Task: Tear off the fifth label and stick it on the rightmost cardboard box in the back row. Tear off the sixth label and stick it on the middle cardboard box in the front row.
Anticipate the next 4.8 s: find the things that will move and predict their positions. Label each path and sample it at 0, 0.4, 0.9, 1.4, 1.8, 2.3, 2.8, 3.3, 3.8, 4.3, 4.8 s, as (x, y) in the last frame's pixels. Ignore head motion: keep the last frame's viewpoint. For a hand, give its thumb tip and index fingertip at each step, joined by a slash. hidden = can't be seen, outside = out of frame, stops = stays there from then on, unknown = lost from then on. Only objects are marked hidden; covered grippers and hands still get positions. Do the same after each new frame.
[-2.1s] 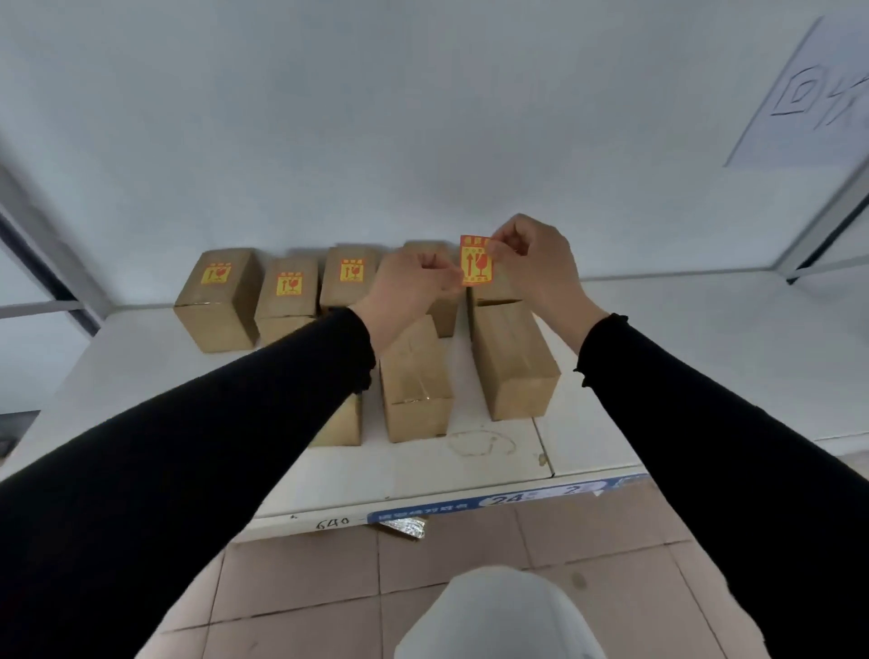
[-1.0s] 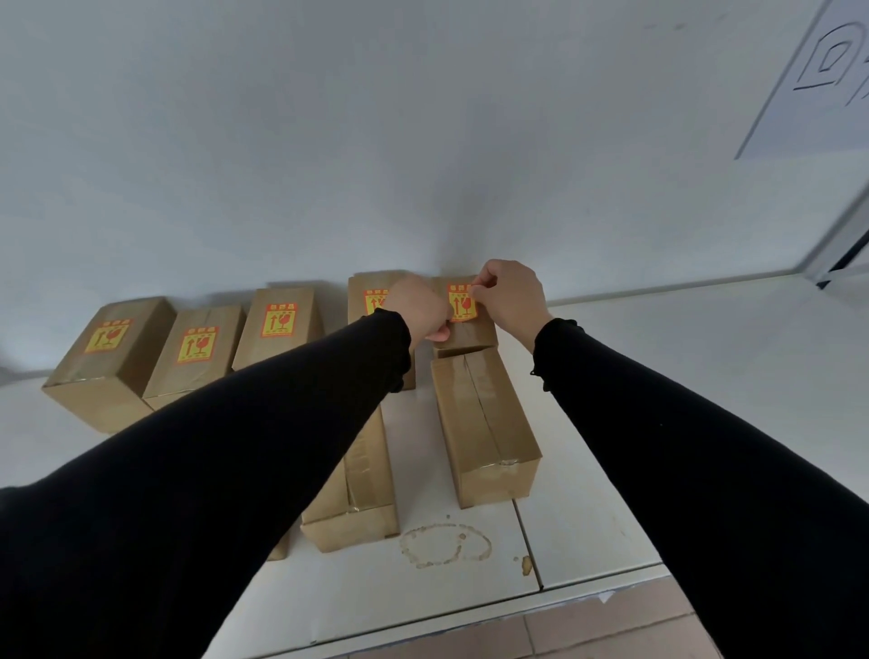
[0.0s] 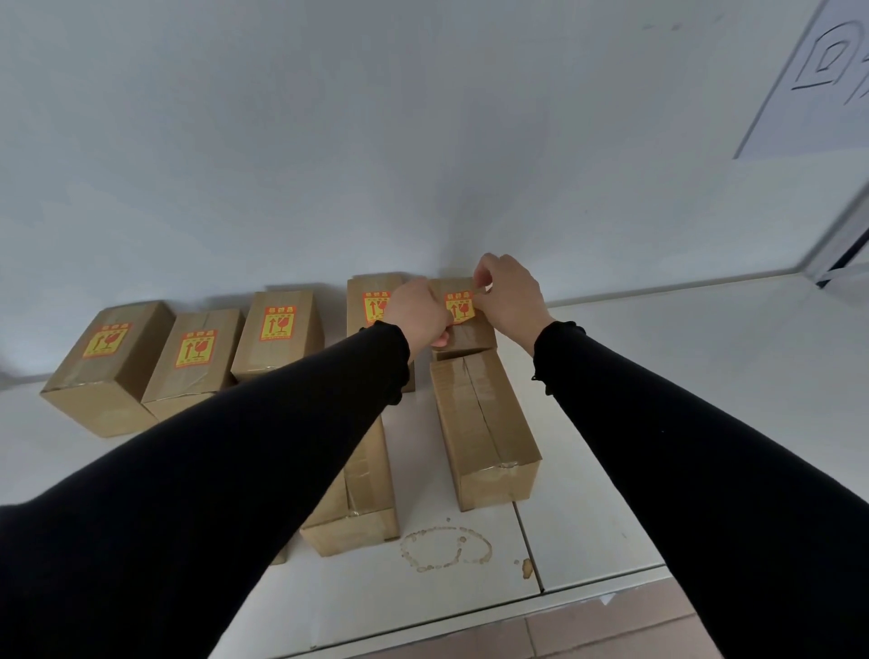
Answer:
red and yellow fragile label: hidden hidden hidden hidden (16, 568) (16, 568) (5, 585) outside outside (91, 504) (206, 445)
white label backing strip: hidden hidden hidden hidden (102, 516) (102, 516) (105, 522) (61, 560) (82, 543) (65, 540) (65, 540)
left hand: (443, 313)/(441, 313) (442, 320)/(440, 313) (434, 320)/(436, 305) (217, 399)/(230, 356) outside outside outside outside outside (62, 542)/(72, 552) (182, 458)/(192, 478)
right hand: (484, 295)/(478, 289) (468, 311)/(467, 295) (474, 309)/(474, 287) (326, 372)/(321, 343) outside/(10, 474) (20, 556)/(20, 522) (20, 559)/(24, 545) outside outside (123, 460)/(119, 474) (224, 410)/(227, 422)

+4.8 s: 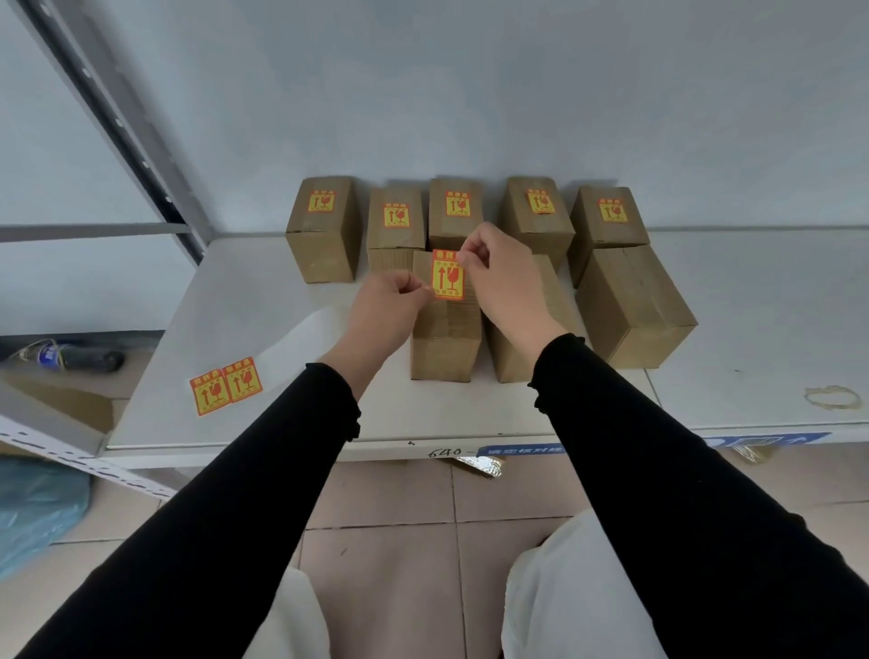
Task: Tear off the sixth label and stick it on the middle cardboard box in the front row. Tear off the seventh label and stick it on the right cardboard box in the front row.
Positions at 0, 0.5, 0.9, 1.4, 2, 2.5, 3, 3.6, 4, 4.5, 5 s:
red and yellow fragile label: (448, 274) (446, 285) (443, 288) (444, 289) (443, 288) (429, 292) stops
red and yellow fragile label: (242, 379) (242, 379) (242, 379) (242, 379) (242, 379) (242, 379) (242, 379) (245, 382) (236, 318) (261, 303) (268, 312)
red and yellow fragile label: (209, 391) (209, 391) (209, 391) (209, 391) (209, 391) (209, 391) (209, 391) (221, 394) (191, 334) (222, 322) (227, 330)
white label backing strip: (285, 353) (285, 353) (285, 353) (285, 353) (285, 353) (285, 353) (285, 353) (326, 335) (286, 299) (269, 309) (298, 365)
left hand: (431, 282)/(431, 299) (437, 286)/(428, 302) (438, 288)/(427, 303) (436, 292)/(421, 291) (436, 291)/(424, 262) (390, 293)/(374, 266) (199, 372)/(202, 348) (221, 388)/(210, 376) (202, 322)/(204, 305) (226, 309)/(237, 289) (229, 316)/(238, 297)
right hand: (464, 250)/(465, 259) (456, 263)/(460, 270) (454, 265)/(457, 272) (464, 265)/(461, 259) (448, 297)/(453, 266) (439, 286)/(438, 253) (276, 352)/(266, 335) (261, 374)/(255, 358) (249, 301)/(258, 281) (267, 280)/(269, 270) (275, 282)/(272, 280)

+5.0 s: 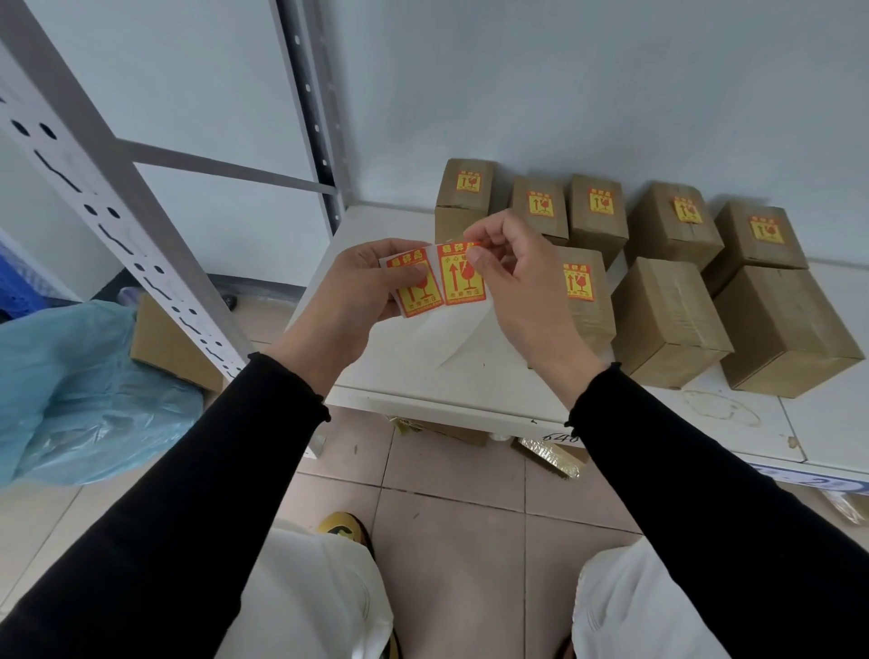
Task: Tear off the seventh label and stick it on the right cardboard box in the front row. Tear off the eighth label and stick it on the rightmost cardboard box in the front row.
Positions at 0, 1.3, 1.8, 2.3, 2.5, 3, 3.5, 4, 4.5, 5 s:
red and yellow fragile label: (460, 272) (688, 246) (701, 293) (688, 299) stops
red and yellow fragile label: (414, 283) (405, 322) stops
white label backing strip: (458, 327) (427, 309) stops
left hand: (421, 271)/(431, 255) (660, 260)/(657, 272) (686, 298)/(681, 317) (689, 296)/(682, 315) (689, 297)/(677, 313) (685, 302)/(681, 311) (684, 302)/(677, 276) (678, 299)/(672, 274) (543, 285)/(546, 265) (358, 322)/(355, 300)
right hand: (472, 246)/(471, 244) (715, 225)/(724, 219) (711, 270)/(708, 272) (687, 278)/(689, 280) (685, 278)/(689, 280) (683, 279)/(687, 281) (691, 297)/(686, 277) (695, 310)/(690, 279) (653, 262)/(635, 245) (440, 305)/(427, 289)

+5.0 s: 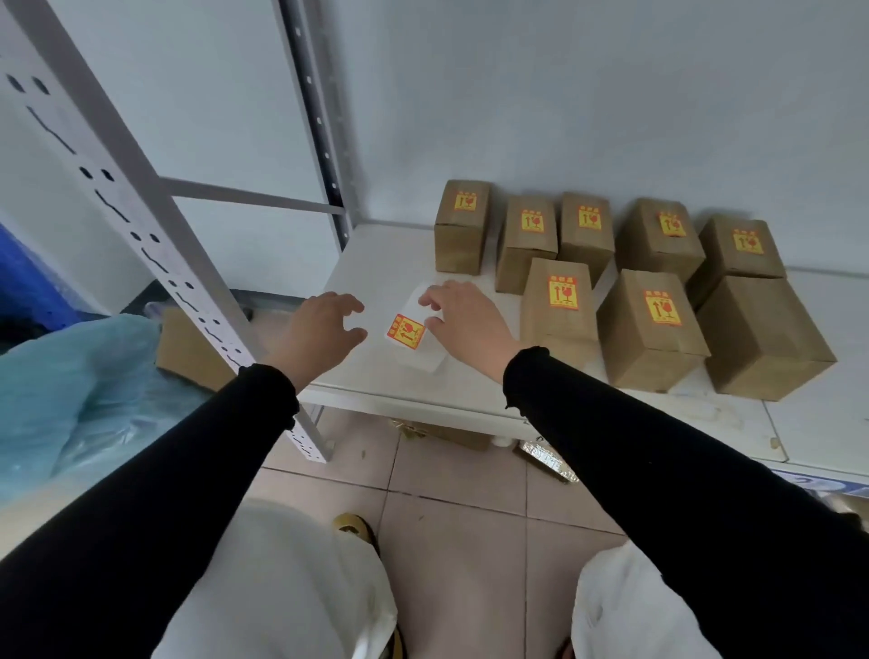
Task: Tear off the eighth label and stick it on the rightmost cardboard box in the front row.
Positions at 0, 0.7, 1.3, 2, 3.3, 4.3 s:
red and yellow fragile label: (406, 332) (421, 289) (488, 275) (492, 281) (719, 277) (830, 285)
white label backing strip: (422, 326) (449, 259) (487, 317) (474, 269) (409, 306) (409, 306)
left hand: (361, 330)/(359, 311) (417, 286)/(411, 267) (479, 274)/(489, 257) (485, 285)/(476, 265) (687, 298)/(676, 307) (811, 298)/(795, 307)
right hand: (435, 314)/(424, 300) (438, 287)/(435, 262) (501, 261)/(498, 250) (511, 263)/(507, 268) (743, 264)/(747, 260) (857, 273)/(851, 274)

